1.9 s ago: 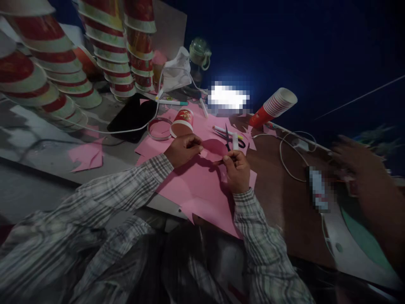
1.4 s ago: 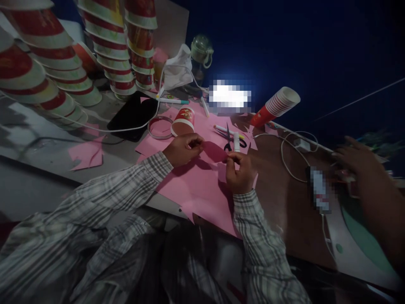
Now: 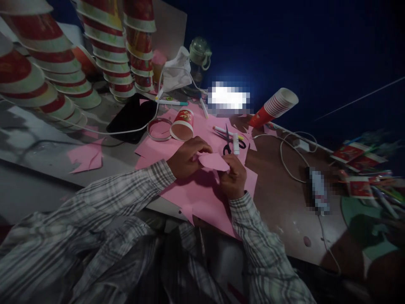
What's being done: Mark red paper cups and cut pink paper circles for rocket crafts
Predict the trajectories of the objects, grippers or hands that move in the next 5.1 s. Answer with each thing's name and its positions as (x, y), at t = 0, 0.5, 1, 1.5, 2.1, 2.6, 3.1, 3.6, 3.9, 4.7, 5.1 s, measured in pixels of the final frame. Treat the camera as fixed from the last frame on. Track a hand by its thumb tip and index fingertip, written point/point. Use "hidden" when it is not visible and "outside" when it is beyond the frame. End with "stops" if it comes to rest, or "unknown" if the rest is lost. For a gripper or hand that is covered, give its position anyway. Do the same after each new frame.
pink paper circle: (213, 161) (214, 173) (216, 173) (237, 155) (234, 153) (235, 152) (238, 153) (247, 154) (243, 154) (239, 153) (237, 154)
red paper cup with gold print: (183, 124) (183, 124) (183, 124) (185, 123) (185, 124) (187, 120) (208, 130) (221, 154) (221, 158) (221, 164) (220, 165)
left hand: (209, 160)/(210, 157) (210, 163)/(212, 161) (209, 163)/(211, 165) (187, 126)/(184, 110) (181, 133)/(184, 114) (173, 120)/(182, 106) (195, 131)/(200, 114) (207, 157)/(216, 139) (212, 153)/(216, 145) (216, 173)/(222, 155) (215, 174)/(221, 153)
right hand: (218, 163)/(216, 165) (219, 170)/(215, 165) (217, 171)/(216, 166) (228, 154)/(224, 156) (229, 154)/(230, 168) (229, 153)/(226, 165) (234, 153)/(234, 155) (239, 153)/(241, 150) (238, 152)/(237, 144) (250, 157)/(233, 144) (244, 155)/(231, 146)

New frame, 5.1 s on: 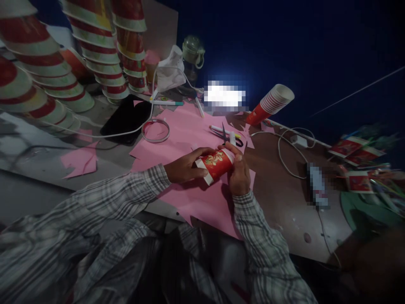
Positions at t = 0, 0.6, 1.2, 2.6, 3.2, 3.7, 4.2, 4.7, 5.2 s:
pink paper circle: (232, 153) (228, 156) (225, 157) (205, 172) stops
red paper cup with gold print: (215, 165) (213, 165) (211, 167) (204, 141) (229, 206) (233, 160) (215, 140) (213, 141) (213, 143)
white glue pen: (232, 139) (232, 139) (232, 139) (233, 143) (236, 142) (256, 136) (265, 139) (277, 118) (243, 135)
left hand: (210, 174)/(216, 152) (210, 176)/(215, 153) (208, 178)/(215, 153) (196, 157)/(200, 125) (216, 227)/(239, 182) (228, 180)/(238, 145) (210, 130)/(219, 135) (213, 142)/(223, 134) (212, 143)/(220, 135)
right hand: (239, 154)/(226, 145) (234, 155)/(225, 146) (230, 158)/(221, 148) (230, 147)/(237, 140) (236, 149)/(239, 140) (256, 146)/(260, 135) (286, 146)/(270, 140) (304, 124)/(286, 120) (261, 128)/(248, 142)

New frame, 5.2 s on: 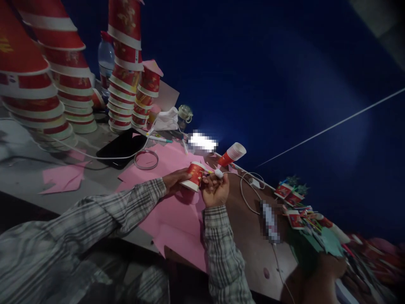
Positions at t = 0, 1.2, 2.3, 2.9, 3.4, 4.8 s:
white glue pen: (215, 172) (214, 179) (215, 179) (206, 185) (215, 182) (210, 182)
left hand: (194, 175)/(200, 171) (199, 186)/(200, 173) (199, 188)/(199, 173) (201, 191)/(199, 170) (199, 188)/(196, 167) (201, 187)/(198, 172)
right hand: (226, 169)/(218, 178) (216, 175)/(214, 177) (217, 173)/(215, 178) (199, 179)/(202, 179) (210, 177)/(212, 177) (206, 179)/(206, 175)

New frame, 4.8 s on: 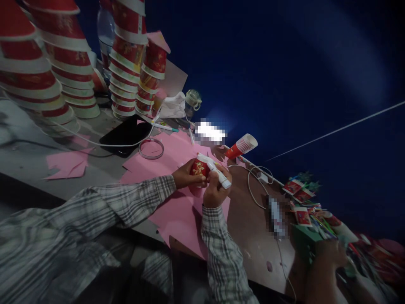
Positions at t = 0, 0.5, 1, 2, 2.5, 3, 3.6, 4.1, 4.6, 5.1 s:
red paper cup with gold print: (201, 170) (202, 172) (205, 174) (200, 169) (202, 174) (204, 173) (203, 167) (203, 169) (204, 175) (206, 178)
white glue pen: (219, 175) (226, 173) (223, 175) (214, 179) (228, 172) (230, 170) (224, 176) (225, 174) (227, 172) (228, 171)
left hand: (208, 180)/(205, 164) (207, 181)/(206, 164) (207, 182)/(212, 173) (208, 182)/(203, 163) (209, 185)/(209, 168) (207, 183)/(212, 172) (207, 177)/(205, 162) (208, 181)/(205, 163) (206, 188)/(213, 169) (204, 188)/(213, 171)
right hand: (214, 171)/(214, 167) (226, 168)/(223, 169) unknown

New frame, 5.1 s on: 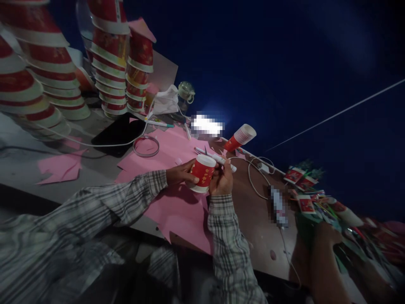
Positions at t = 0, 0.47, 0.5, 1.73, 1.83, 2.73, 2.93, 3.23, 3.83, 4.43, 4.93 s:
red paper cup with gold print: (202, 172) (203, 167) (203, 167) (204, 172) (201, 169) (198, 165) (199, 167) (201, 172) (200, 164) stops
white glue pen: (225, 163) (229, 166) (229, 166) (229, 165) (228, 165) (222, 171) (226, 168) (227, 166) (230, 163) (224, 164) (225, 165)
left hand: (200, 182)/(210, 165) (205, 184)/(205, 157) (205, 182)/(204, 156) (204, 181)/(209, 164) (204, 172)/(207, 161) (205, 176)/(202, 157) (204, 179)/(206, 160) (204, 184)/(212, 165) (203, 176)/(200, 151) (200, 174)/(201, 154) (199, 174)/(199, 153)
right hand: (229, 156)/(219, 158) (231, 162)/(226, 159) (231, 162)/(227, 160) (233, 157)/(221, 160) (235, 157)/(222, 160) (217, 165)/(217, 163) (224, 161)/(221, 163) unknown

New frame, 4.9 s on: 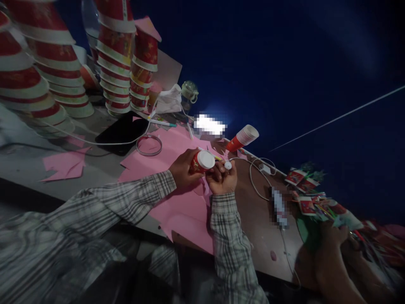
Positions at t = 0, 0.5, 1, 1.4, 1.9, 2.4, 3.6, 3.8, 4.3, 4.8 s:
red paper cup with gold print: (202, 163) (201, 158) (199, 161) (198, 161) (200, 164) (200, 167) (198, 165) (200, 167) (198, 152) (199, 159)
white glue pen: (228, 165) (231, 164) (226, 164) (223, 165) (227, 165) (228, 163) (226, 164) (229, 164) (236, 163) (212, 184)
left hand: (202, 174)/(202, 153) (203, 166)/(200, 147) (205, 163)/(202, 153) (206, 169)/(202, 153) (205, 172)/(206, 155) (204, 176)/(208, 162) (206, 174)/(203, 158) (205, 178)/(206, 160) (201, 162)/(201, 147) (202, 171)/(202, 149)
right hand: (233, 156)/(224, 163) (236, 162)/(228, 162) (222, 164)/(224, 157) (218, 164)/(220, 157) (222, 161)/(222, 159) (228, 157)/(221, 161) (224, 160)/(221, 160) (227, 158)/(223, 160) (236, 157)/(233, 156) (202, 187)/(208, 172)

